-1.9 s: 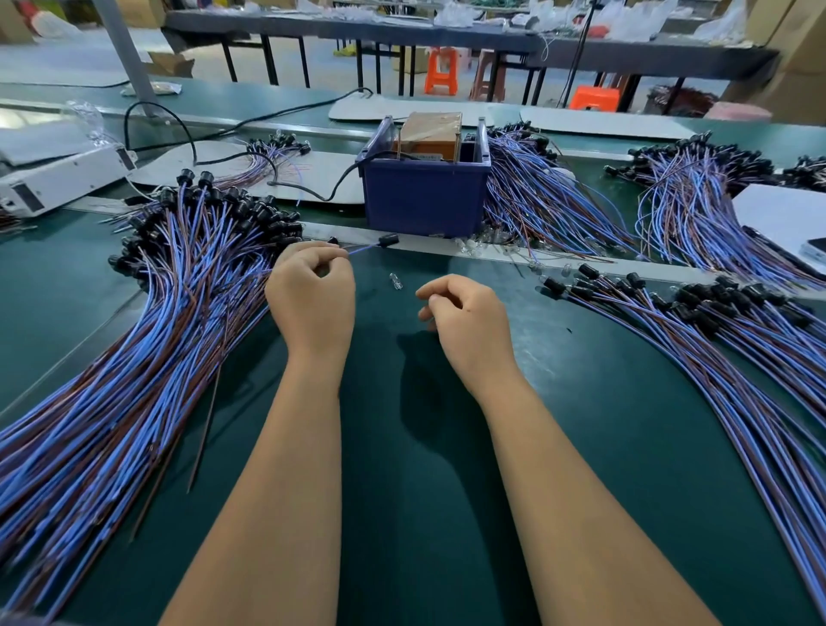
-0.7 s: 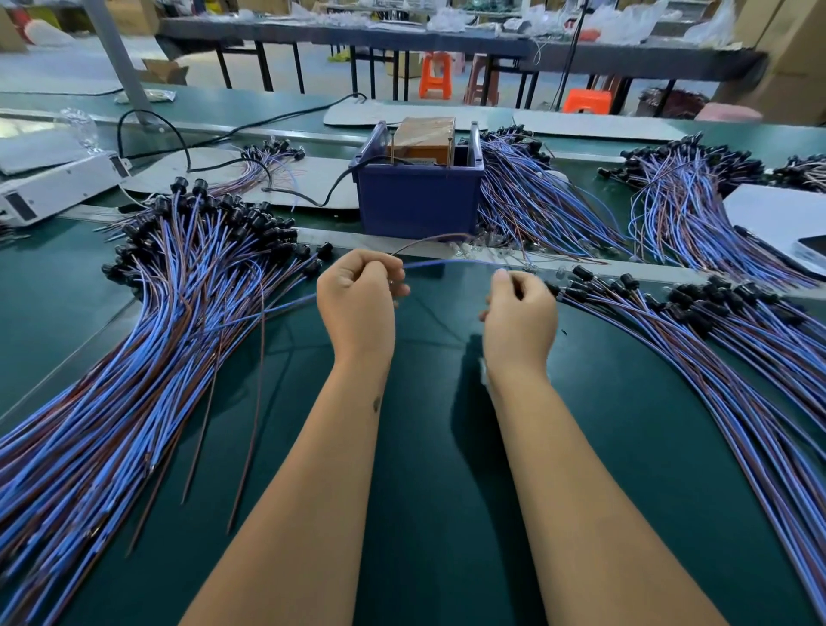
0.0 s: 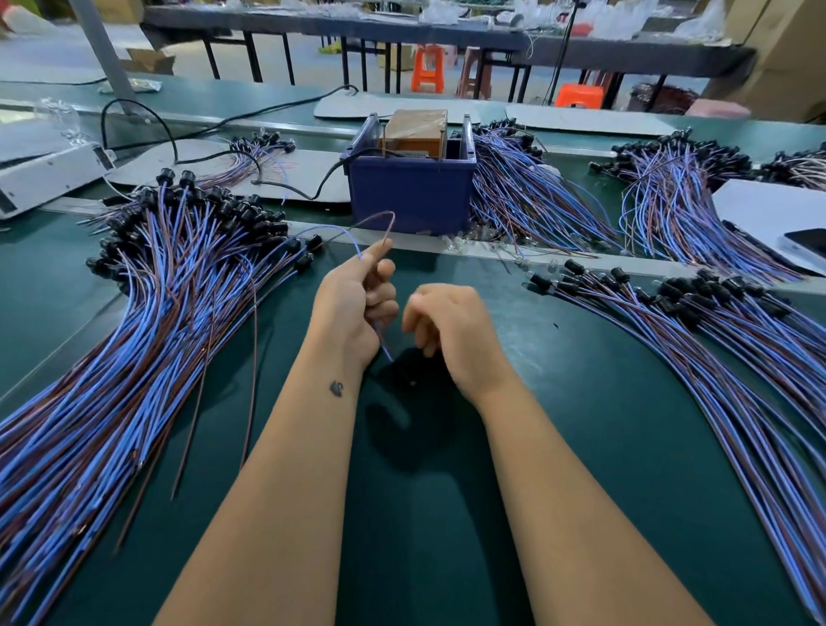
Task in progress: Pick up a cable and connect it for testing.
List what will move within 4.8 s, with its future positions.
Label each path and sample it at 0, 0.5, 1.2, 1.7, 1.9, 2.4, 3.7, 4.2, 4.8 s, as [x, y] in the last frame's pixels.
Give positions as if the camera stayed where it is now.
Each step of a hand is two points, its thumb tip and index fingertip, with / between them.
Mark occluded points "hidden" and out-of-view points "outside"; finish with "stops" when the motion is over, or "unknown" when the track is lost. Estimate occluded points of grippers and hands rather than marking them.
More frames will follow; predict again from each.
blue and brown cable with black bulb socket: [361, 254] [457, 283] [457, 295] [420, 284] [411, 301] [392, 303] [393, 292] [382, 289] [385, 286]
left hand: [377, 253]/[393, 245] [464, 305]/[488, 312] [440, 280]/[453, 326] [410, 269]/[432, 268] [397, 262]/[419, 262] [375, 274]/[387, 261] [366, 254]/[369, 238] [356, 251]/[362, 234] [358, 250]/[364, 235]
right hand: [411, 307]/[409, 335] [488, 262]/[465, 273] [463, 272]/[458, 255] [422, 293]/[409, 272] [435, 288]/[422, 270] [437, 283]/[420, 264] [440, 276]/[425, 258] stops

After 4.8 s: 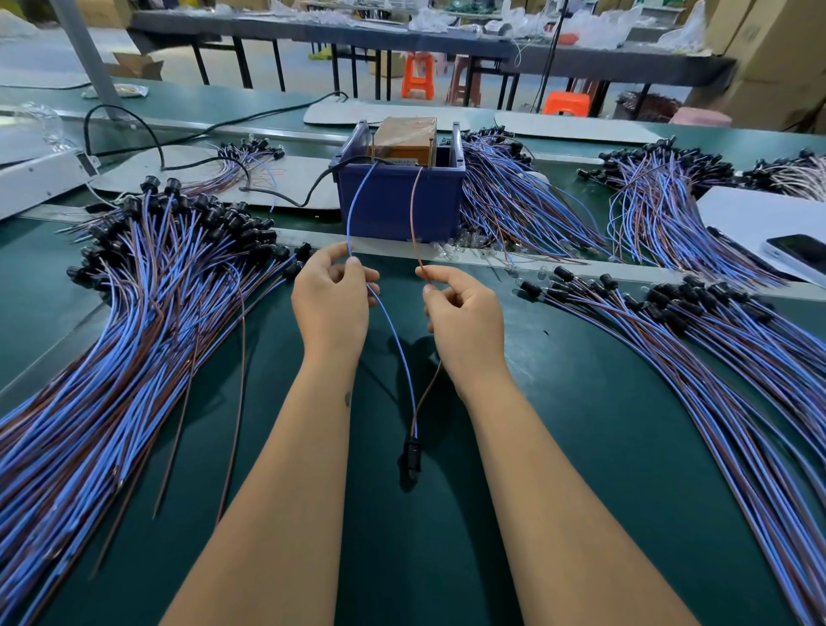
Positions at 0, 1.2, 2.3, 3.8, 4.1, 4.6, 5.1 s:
blue and brown cable with black bulb socket: [374, 294] [375, 291] [377, 276] [668, 362] [639, 373] stops
left hand: [347, 259]/[353, 243] [350, 258]/[354, 244] [353, 250]/[357, 265] [419, 292]/[447, 291] [347, 281]/[372, 275] [295, 292]/[298, 283] [317, 300]/[297, 291]
right hand: [429, 286]/[414, 268] [441, 283]/[427, 262] [412, 296]/[382, 255] [556, 310]/[556, 303] [391, 313]/[395, 307] [411, 309]/[397, 314] [411, 307]/[398, 313]

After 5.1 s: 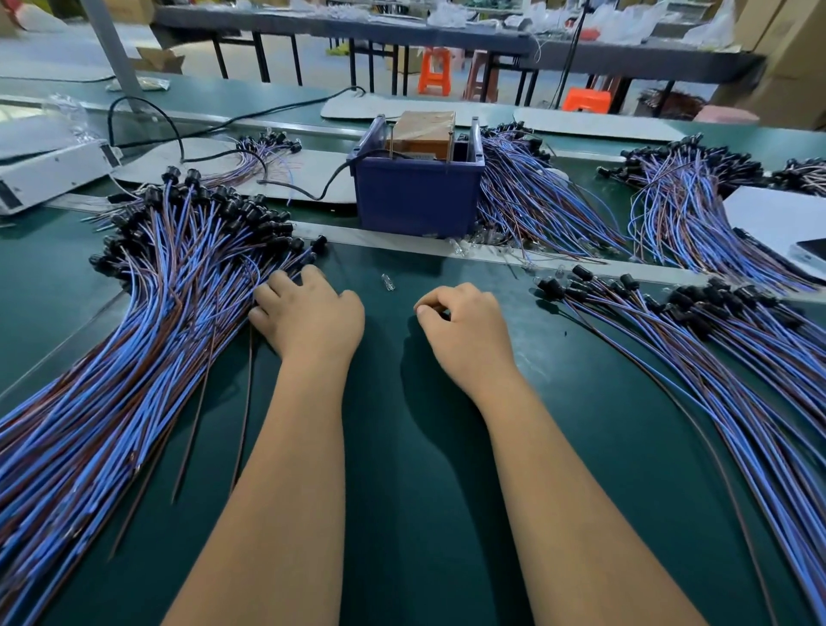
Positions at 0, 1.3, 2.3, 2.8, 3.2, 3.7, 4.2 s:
blue and brown cable with black bulb socket: [232, 333] [399, 267] [429, 302] [429, 316] [425, 313] [424, 317] [418, 328]
left hand: [332, 293]/[312, 284] [467, 341]/[477, 329] [427, 275]/[439, 275] [416, 276]/[431, 280] [415, 275]/[430, 273] [408, 264]/[426, 264] [399, 267]/[420, 260]
right hand: [426, 303]/[413, 309] [450, 266]/[438, 276] [426, 290]/[415, 291] [436, 288]/[423, 290] [433, 283]/[420, 275] [448, 277]/[439, 267] [469, 278]/[457, 270]

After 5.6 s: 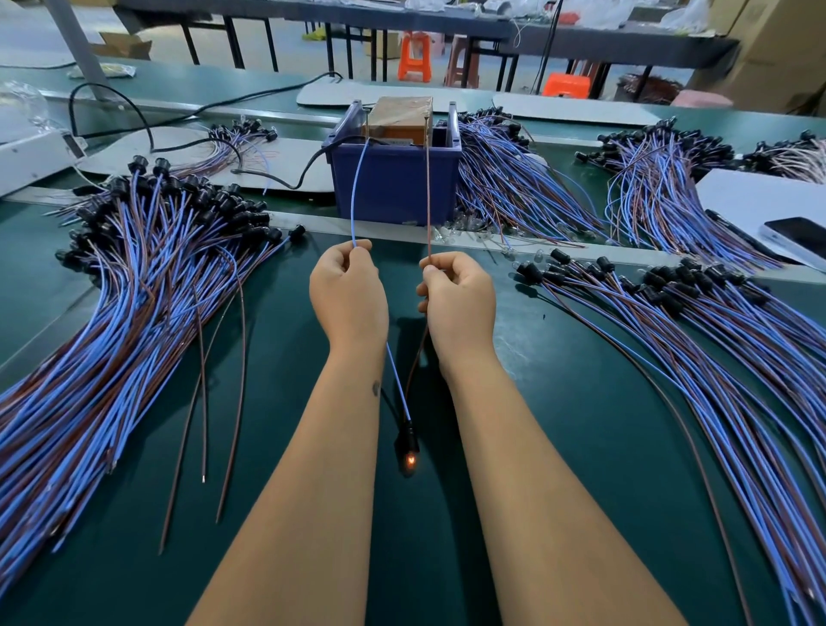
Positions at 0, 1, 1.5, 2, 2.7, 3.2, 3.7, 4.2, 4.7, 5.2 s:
blue and brown cable with black bulb socket: [385, 323] [391, 284] [430, 264] [472, 354] [551, 355] [634, 374] [638, 382] stops
blue and brown cable with black bulb socket: hidden hidden hidden hidden hidden hidden hidden hidden [208, 329] [250, 310]
blue and brown cable with black bulb socket: hidden hidden hidden hidden hidden hidden hidden hidden [203, 340] [219, 336]
left hand: [356, 260]/[372, 246] [382, 238]/[386, 249] [428, 279]/[420, 269] [422, 291]/[443, 282] [396, 282]/[416, 270] [392, 282]/[416, 270] [311, 274]/[302, 262] [307, 275]/[301, 265] [282, 281]/[278, 270] [310, 281]/[297, 260]
right hand: [432, 274]/[419, 266] [414, 284]/[394, 262] [468, 238]/[440, 241] [454, 279]/[453, 304] [436, 281]/[459, 279] [531, 299]/[544, 303] [424, 293]/[414, 288] [426, 294]/[414, 296] stops

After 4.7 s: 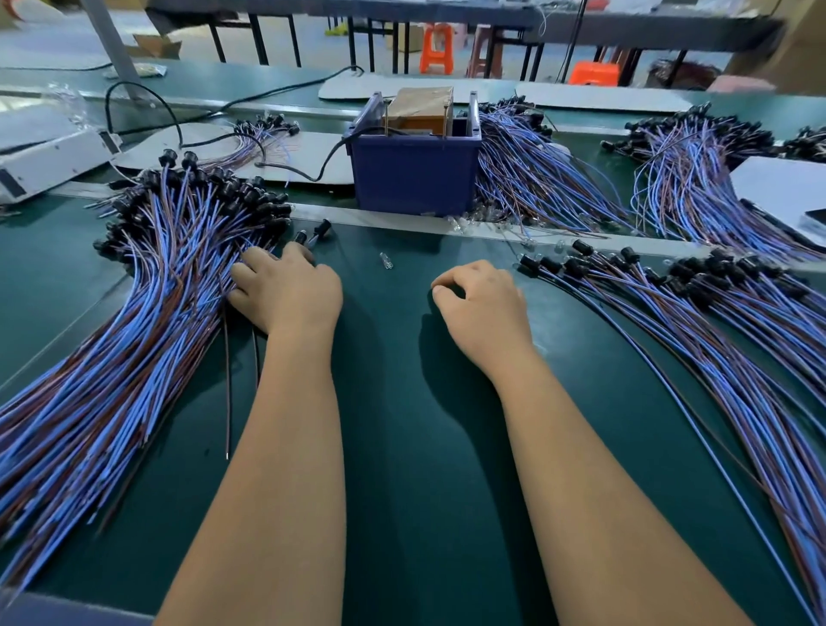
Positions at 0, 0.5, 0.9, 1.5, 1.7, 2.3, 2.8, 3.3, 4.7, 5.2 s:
blue and brown cable with black bulb socket: [232, 316] [272, 298] [289, 299] [494, 260] [482, 266] [438, 267] [415, 275] [405, 306] [382, 304] [383, 301]
left hand: [302, 271]/[299, 260] [329, 271]/[317, 250] [340, 242]/[341, 232] [479, 251]/[495, 309] [450, 254]/[463, 322] [437, 234]/[448, 250] [419, 246]/[433, 245] [397, 247]/[407, 220] [364, 246]/[377, 228] [365, 242]/[377, 225]
right hand: [443, 284]/[429, 287] [439, 285]/[429, 288] [441, 284]/[430, 283] [495, 237]/[461, 240] [478, 246]/[456, 249] [436, 250]/[417, 284] [423, 257]/[417, 263] [444, 259]/[444, 263] [453, 249]/[440, 250] [452, 251]/[440, 252]

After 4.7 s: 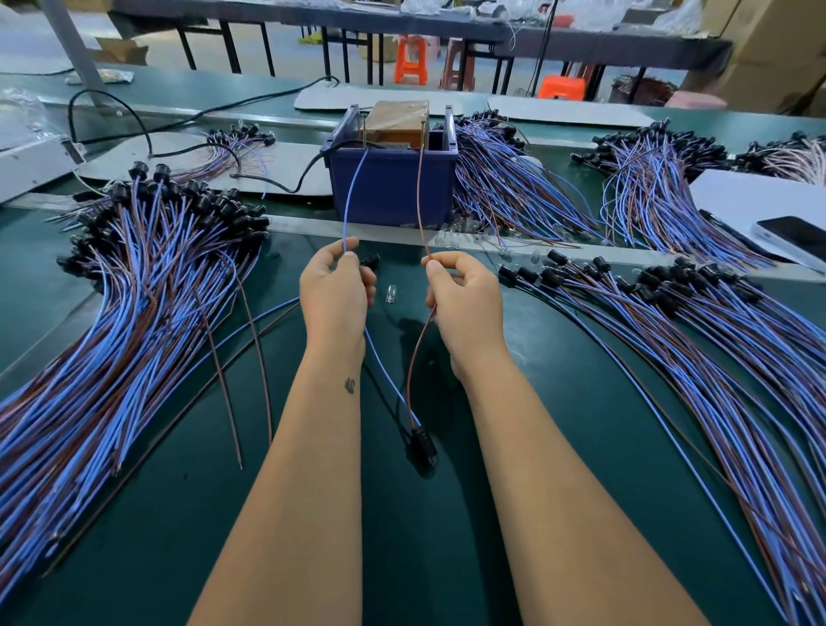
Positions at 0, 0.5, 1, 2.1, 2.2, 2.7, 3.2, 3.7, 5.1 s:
blue and brown cable with black bulb socket: [364, 316] [365, 313] [366, 314] [367, 311] [367, 311] [367, 312] [391, 301] [390, 264] [663, 356]
left hand: [345, 259]/[358, 241] [346, 254]/[358, 238] [346, 249]/[358, 235] [350, 247]/[359, 234] [350, 247]/[359, 233] [346, 249]/[356, 233] [393, 251]/[413, 248] [368, 239]/[370, 249] [443, 322]/[485, 317]
right hand: [434, 261]/[421, 262] [433, 263]/[421, 264] [430, 263]/[418, 263] [432, 261]/[422, 261] [433, 262]/[423, 262] [431, 262]/[420, 261] [415, 266]/[404, 263] [383, 297]/[391, 254] [524, 290]/[547, 278]

